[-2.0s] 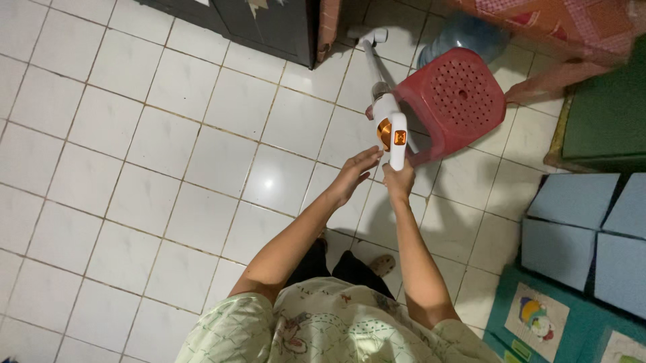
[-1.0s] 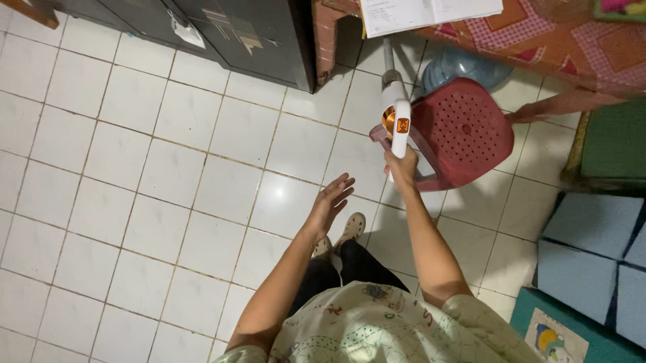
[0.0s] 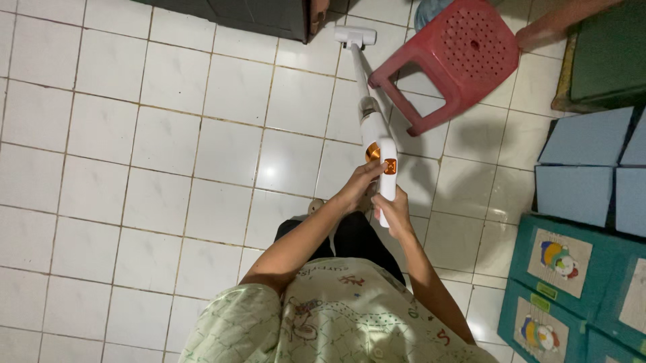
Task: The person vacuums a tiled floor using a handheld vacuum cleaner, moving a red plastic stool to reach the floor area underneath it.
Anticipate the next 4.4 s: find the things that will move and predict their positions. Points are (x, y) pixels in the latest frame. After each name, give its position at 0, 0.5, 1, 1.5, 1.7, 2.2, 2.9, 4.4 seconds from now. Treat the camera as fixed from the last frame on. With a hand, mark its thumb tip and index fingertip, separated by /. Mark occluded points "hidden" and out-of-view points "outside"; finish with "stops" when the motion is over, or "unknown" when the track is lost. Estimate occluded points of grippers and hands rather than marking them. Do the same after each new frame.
white stick vacuum cleaner: (372, 123) (376, 195) (393, 272) (383, 268) (384, 310) (362, 303) (419, 357) (525, 172)
left hand: (383, 166)/(391, 165) (394, 233)/(398, 232) (418, 311)/(421, 308) (399, 302)/(405, 294) (398, 347)/(409, 341) (374, 350)/(379, 327) outside (479, 154)/(479, 145)
right hand: (375, 197)/(378, 193) (384, 267)/(388, 264) (408, 344)/(411, 328) (393, 322)/(397, 313) outside (372, 350)/(376, 342) outside (484, 222)/(489, 223)

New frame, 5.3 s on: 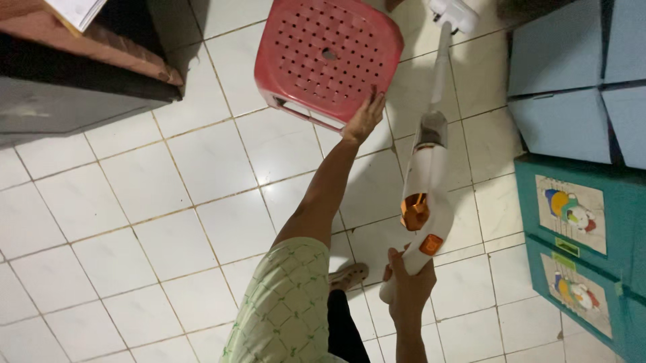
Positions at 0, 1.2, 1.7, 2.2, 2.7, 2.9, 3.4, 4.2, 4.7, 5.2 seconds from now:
white stick vacuum cleaner: (429, 156) (399, 137) (403, 134) (443, 196) (447, 320) (445, 295) (424, 338) outside outside outside
red plastic stool: (328, 58) (261, 69) (248, 57) stops
left hand: (372, 119)/(384, 100) (285, 108)/(269, 100) (293, 70)/(283, 51) (415, 220)/(424, 214) (442, 350)/(447, 333) (431, 329)/(431, 307) (415, 356)/(426, 339) outside/(370, 338) outside/(371, 350) outside
right hand: (390, 250)/(402, 246) (356, 227)/(369, 222) (366, 223)/(378, 222) (416, 280)/(428, 274) outside outside outside outside outside outside

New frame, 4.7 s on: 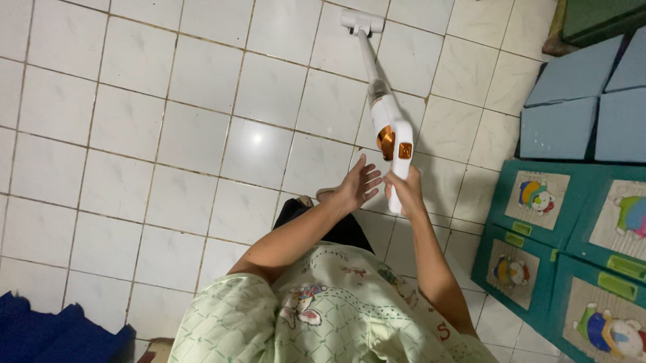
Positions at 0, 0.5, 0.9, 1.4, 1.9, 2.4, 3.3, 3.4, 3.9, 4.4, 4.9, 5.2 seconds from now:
white stick vacuum cleaner: (385, 108) (361, 146) (355, 126) (397, 182) (414, 173) (444, 170) (526, 154) (529, 153) (548, 158) (592, 112) (637, 51) outside
left hand: (363, 156)/(376, 167) (355, 181)/(380, 199) (376, 174)/(382, 176) (420, 249)/(423, 247) (422, 232)/(420, 225) (447, 234)/(441, 217) (530, 211)/(517, 200) (537, 209)/(529, 203) (561, 206)/(540, 198) (637, 154)/(608, 157) outside/(643, 94) outside
right hand: (386, 175)/(389, 174) (378, 219)/(379, 210) (367, 188)/(368, 182) (405, 254)/(410, 247) (411, 236)/(415, 232) (435, 231)/(438, 223) (512, 208)/(516, 204) (512, 210)/(515, 207) (534, 222)/(537, 217) (578, 184)/(582, 180) (618, 125)/(621, 123) outside

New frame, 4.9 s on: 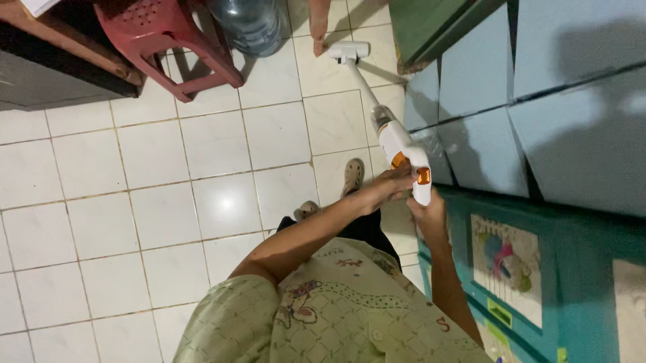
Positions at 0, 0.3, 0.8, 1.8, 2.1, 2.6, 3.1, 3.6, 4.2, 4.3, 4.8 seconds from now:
white stick vacuum cleaner: (391, 134) (403, 74) (406, 0) (417, 132) (420, 174) (434, 251) (437, 309) outside outside outside outside
left hand: (416, 176)/(416, 169) (424, 113)/(426, 113) (409, 69)/(407, 73) (416, 202)/(417, 192) (431, 241)/(430, 229) (450, 310)/(442, 285) outside/(450, 344) outside outside outside outside
right hand: (410, 201)/(414, 196) (423, 138)/(423, 131) (422, 59)/(425, 53) (433, 184)/(438, 180) (438, 228)/(442, 223) (449, 300)/(450, 291) (452, 357)/(453, 348) outside outside outside outside

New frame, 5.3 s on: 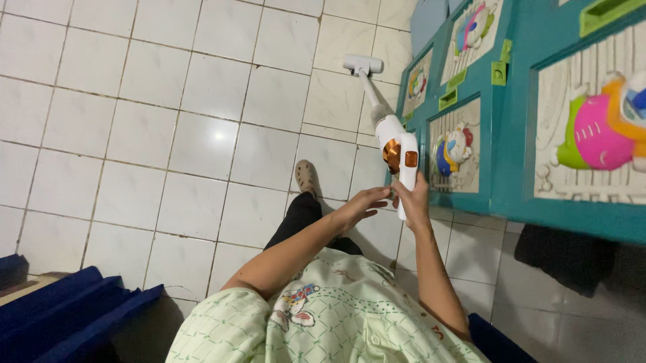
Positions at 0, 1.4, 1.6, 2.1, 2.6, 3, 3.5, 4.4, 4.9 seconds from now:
white stick vacuum cleaner: (388, 129) (338, 56) (330, 109) (321, 122) (292, 15) outside (255, 70) (233, 118) (223, 163)
left hand: (386, 189)/(392, 189) (338, 127)/(349, 136) (328, 171)/(345, 180) (333, 180)/(350, 191) (284, 87)/(302, 94) (256, 63)/(276, 70) (256, 124)/(271, 128) (216, 186)/(242, 181) (230, 197)/(257, 195)
right hand: (394, 182)/(400, 172) (337, 110)/(343, 102) (335, 166)/(339, 155) (337, 179)/(341, 170) (304, 68)/(310, 62) (280, 16)/(289, 11) (262, 125)/(270, 118) (247, 167)/(253, 160) (239, 227)/(244, 215)

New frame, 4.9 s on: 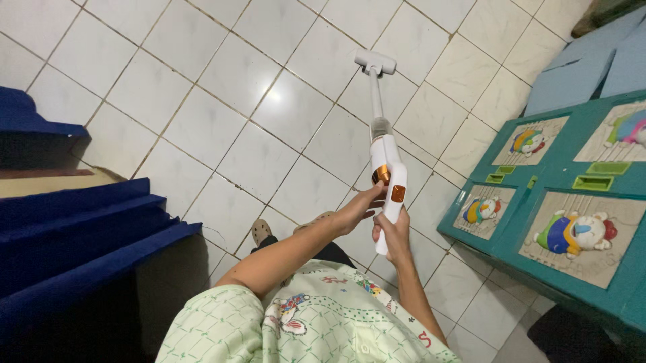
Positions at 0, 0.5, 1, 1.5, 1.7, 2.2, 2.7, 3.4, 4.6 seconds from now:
white stick vacuum cleaner: (384, 148) (375, 60) (343, 125) (309, 126) (297, 119) (274, 144) (291, 147) (342, 192) (404, 272)
left hand: (379, 184)/(391, 189) (332, 159)/(343, 158) (344, 181)/(355, 190) (299, 189)/(315, 186) (281, 192)/(299, 185) (278, 197)/(299, 194) (295, 201)/(308, 199) (342, 243)/(356, 241) (411, 345)/(408, 330)
right hand: (377, 217)/(382, 206) (372, 115)/(376, 105) (348, 192)/(350, 181) (321, 183)/(322, 170) (308, 175)/(308, 161) (294, 206)/(297, 195) (313, 204)/(318, 198) (345, 244)/(353, 237) (389, 331)/(394, 331)

